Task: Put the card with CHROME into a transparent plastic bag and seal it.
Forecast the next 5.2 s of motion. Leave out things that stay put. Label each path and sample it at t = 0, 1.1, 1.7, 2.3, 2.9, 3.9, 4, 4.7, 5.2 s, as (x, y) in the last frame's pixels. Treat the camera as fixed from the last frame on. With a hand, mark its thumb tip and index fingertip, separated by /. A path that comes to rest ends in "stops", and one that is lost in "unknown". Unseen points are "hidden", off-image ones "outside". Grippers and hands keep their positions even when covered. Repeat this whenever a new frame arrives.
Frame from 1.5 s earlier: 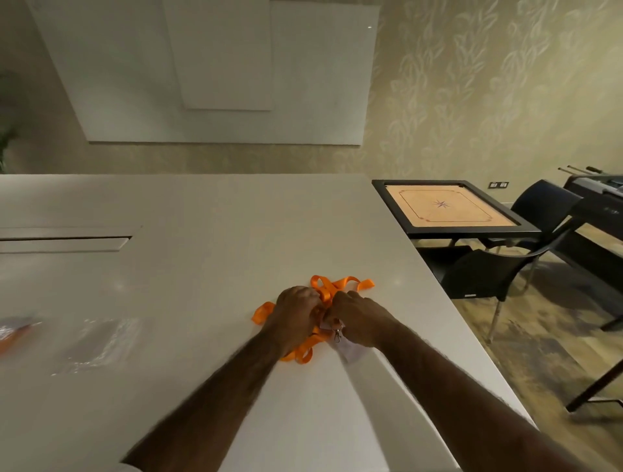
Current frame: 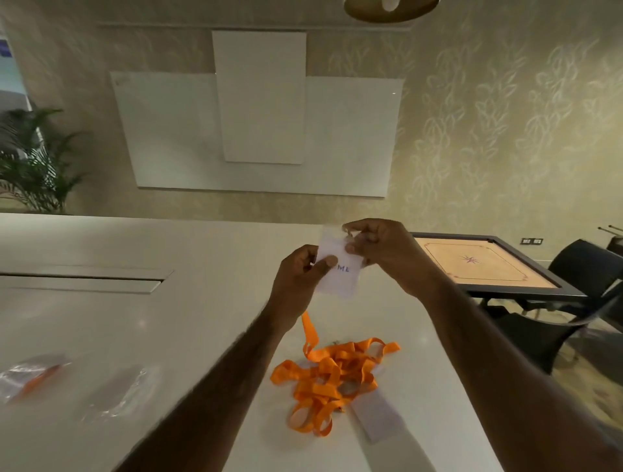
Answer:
CHROME name card with orange lanyard: (339, 267) (344, 267) (321, 299) (335, 262) (338, 322) (331, 293) (323, 306) (267, 353) (174, 403)
left hand: (333, 259)/(335, 256) (324, 258)/(335, 255) (314, 269)/(319, 277) (339, 308)/(346, 304) (321, 284)/(326, 289) (311, 304)/(319, 304) (313, 298)/(321, 302) (265, 336)/(261, 326) (205, 381)/(202, 365)
right hand: (346, 247)/(343, 236) (352, 250)/(346, 244) (330, 272)/(330, 272) (354, 251)/(354, 248) (339, 300)/(338, 296) (342, 283)/(340, 276) (335, 290)/(335, 285) (284, 341)/(274, 336) (223, 383)/(224, 377)

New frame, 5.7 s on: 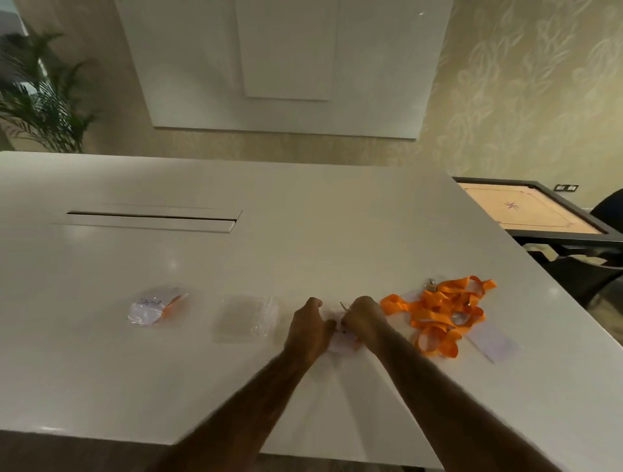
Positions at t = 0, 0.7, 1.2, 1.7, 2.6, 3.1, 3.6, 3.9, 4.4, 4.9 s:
transparent plastic bag: (247, 318) (247, 318) (254, 330) (255, 324) (246, 320) (246, 322) (245, 318) (248, 311) (292, 279) (351, 263)
left hand: (332, 321)/(320, 305) (254, 307)/(252, 286) (246, 319)/(245, 294) (243, 309)/(246, 291) (226, 295)/(238, 309) (243, 321)/(214, 296) (231, 317)/(223, 311) (236, 305)/(227, 313) (295, 249)/(297, 260) (346, 239)/(346, 248)
right hand: (347, 321)/(349, 317) (307, 298)/(286, 284) (267, 308)/(253, 305) (266, 301)/(263, 304) (263, 288)/(259, 297) (260, 294)/(261, 292) (259, 289)/(264, 284) (263, 273)/(270, 269) (307, 250)/(312, 251) (360, 247)/(362, 248)

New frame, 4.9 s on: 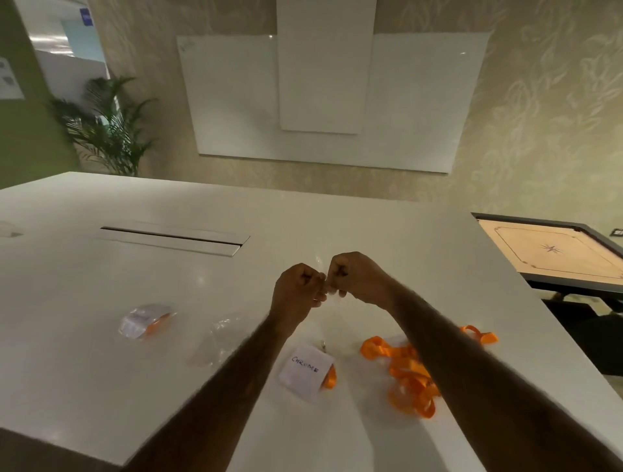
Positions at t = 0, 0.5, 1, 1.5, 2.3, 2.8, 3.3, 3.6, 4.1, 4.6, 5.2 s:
CHROME name card with orange lanyard: (307, 371) (307, 371) (307, 371) (307, 371) (311, 372) (320, 358) (352, 274) (337, 269) (328, 270) stops
transparent plastic bag: (321, 300) (335, 274) (326, 268) (310, 274) (295, 284) (300, 282) (302, 287) (315, 288) (318, 285) (319, 282) (322, 277)
left hand: (320, 274)/(320, 283) (327, 272)/(320, 274) (350, 294)/(326, 233) (321, 291)/(309, 258) (308, 300)/(295, 266) (311, 300)/(299, 267) (314, 304)/(302, 271) (328, 307)/(313, 271) (337, 302)/(319, 262) (337, 303)/(323, 250) (337, 292)/(325, 243)
right hand: (335, 283)/(336, 285) (355, 264)/(346, 262) (335, 256)/(331, 259) (343, 275)/(340, 281) (308, 375)/(313, 340) (321, 358)/(322, 350) (352, 280)/(349, 274) (335, 269)/(337, 259) (330, 261)/(334, 261) (336, 259)/(334, 255) (335, 256)/(337, 253)

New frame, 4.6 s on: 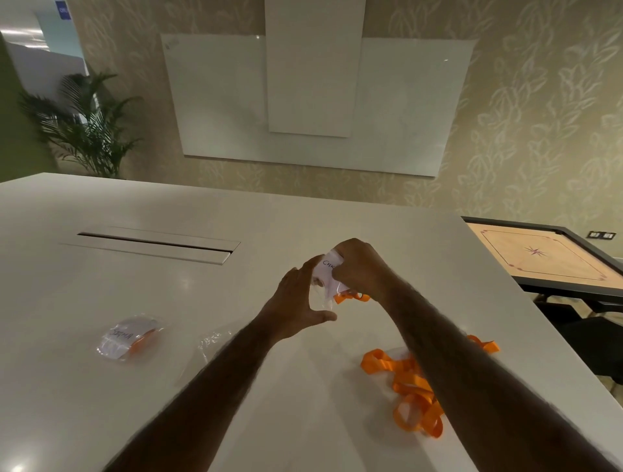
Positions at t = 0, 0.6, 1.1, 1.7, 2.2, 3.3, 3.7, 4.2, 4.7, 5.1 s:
CHROME name card with orange lanyard: (331, 276) (332, 277) (339, 293) (336, 293) (335, 306) (338, 307) (333, 308) (325, 299) (329, 295) (327, 303)
transparent plastic bag: (318, 294) (321, 289) (329, 300) (326, 299) (325, 308) (329, 306) (324, 305) (316, 301) (326, 302) (325, 306)
left hand: (337, 316)/(322, 260) (338, 305)/(324, 252) (351, 308)/(335, 257) (356, 305)/(330, 249) (355, 320)/(324, 248) (349, 310)/(343, 288) (350, 325)/(335, 273) (338, 316)/(318, 258) (346, 311)/(323, 250) (345, 308)/(322, 245)
right hand: (336, 270)/(334, 265) (335, 266)/(337, 263) (330, 233)/(319, 230) (332, 295)/(332, 295) (327, 305)/(333, 308) (334, 289)/(339, 296) (332, 292)/(331, 287) (335, 263)/(334, 261) (335, 285)/(335, 286) (330, 288)/(329, 291)

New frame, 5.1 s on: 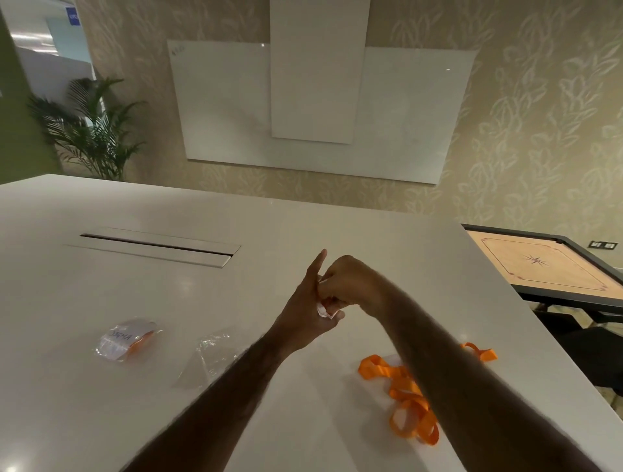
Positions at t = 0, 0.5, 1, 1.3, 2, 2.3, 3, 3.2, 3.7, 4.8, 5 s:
CHROME name card with orange lanyard: (324, 308) (328, 307) (335, 305) (320, 305) (326, 301) (329, 304) (331, 298) stops
transparent plastic bag: (323, 310) (327, 309) (335, 307) (320, 305) (326, 303) (329, 305) (331, 300) stops
left hand: (343, 313)/(321, 250) (351, 312)/(325, 247) (337, 293)/(338, 288) (320, 279)/(317, 283) (334, 304)/(333, 285) (342, 309)/(336, 308) (342, 300)/(335, 283) (342, 295)/(340, 279) (339, 281)/(342, 277) (333, 273)/(340, 272) (333, 271)/(342, 272)
right hand: (328, 292)/(327, 296) (336, 298)/(344, 288) (341, 298)/(344, 301) (328, 280)/(329, 282) (336, 289)/(344, 291) (332, 282)/(342, 286) (334, 272)/(333, 268) (339, 277)/(334, 275) (328, 278)/(323, 272) (330, 268)/(328, 267) (340, 265)/(329, 273)

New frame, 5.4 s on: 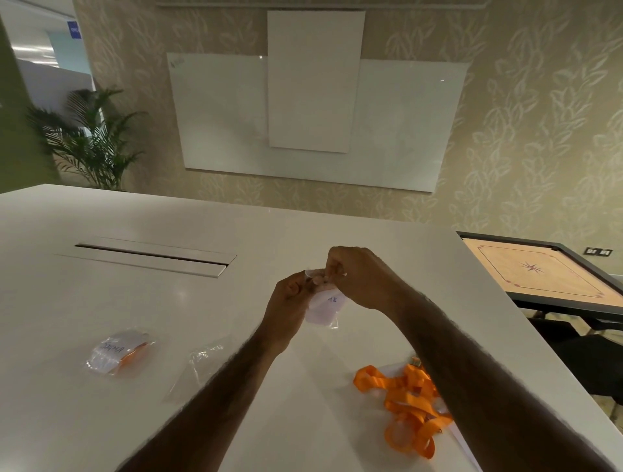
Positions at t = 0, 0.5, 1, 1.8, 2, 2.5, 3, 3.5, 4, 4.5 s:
CHROME name card with orange lanyard: (324, 302) (325, 297) (326, 285) (335, 287) (334, 296) (325, 306) (333, 299) (331, 308) stops
transparent plastic bag: (324, 302) (325, 297) (326, 285) (335, 285) (334, 294) (325, 304) (333, 297) (331, 307) stops
left hand: (320, 275)/(332, 277) (315, 270)/(322, 266) (341, 295)/(334, 274) (322, 281)/(317, 283) (320, 273)/(326, 278) (312, 267)/(324, 274) (320, 270)/(328, 270) (322, 268)/(328, 271) (319, 273)/(328, 271) (319, 266)/(328, 267)
right hand: (335, 274)/(326, 278) (334, 274)/(335, 267) (334, 270)/(344, 268) (341, 271)/(343, 262) (340, 278)/(343, 274) (336, 282)/(332, 273) (341, 276)/(335, 273) (337, 275)/(333, 277) (337, 280)/(332, 284) (335, 290)/(331, 290)

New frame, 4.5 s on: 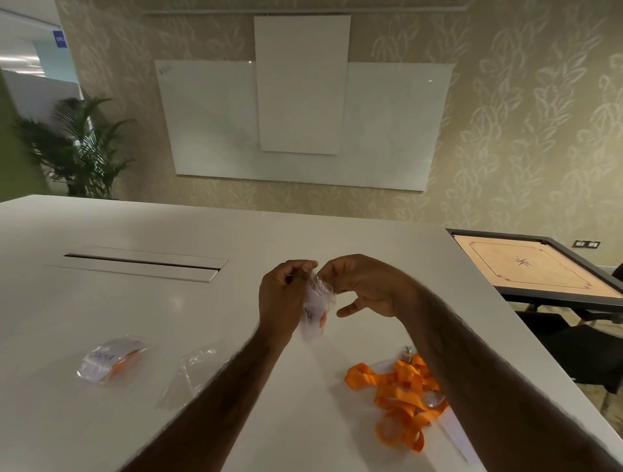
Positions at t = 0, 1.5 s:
CHROME name card with orange lanyard: (315, 310) (319, 330)
transparent plastic bag: (316, 308) (319, 328)
left hand: (305, 267)/(314, 267) (320, 287)/(332, 293)
right hand: (321, 289)/(318, 289) (343, 325)/(331, 327)

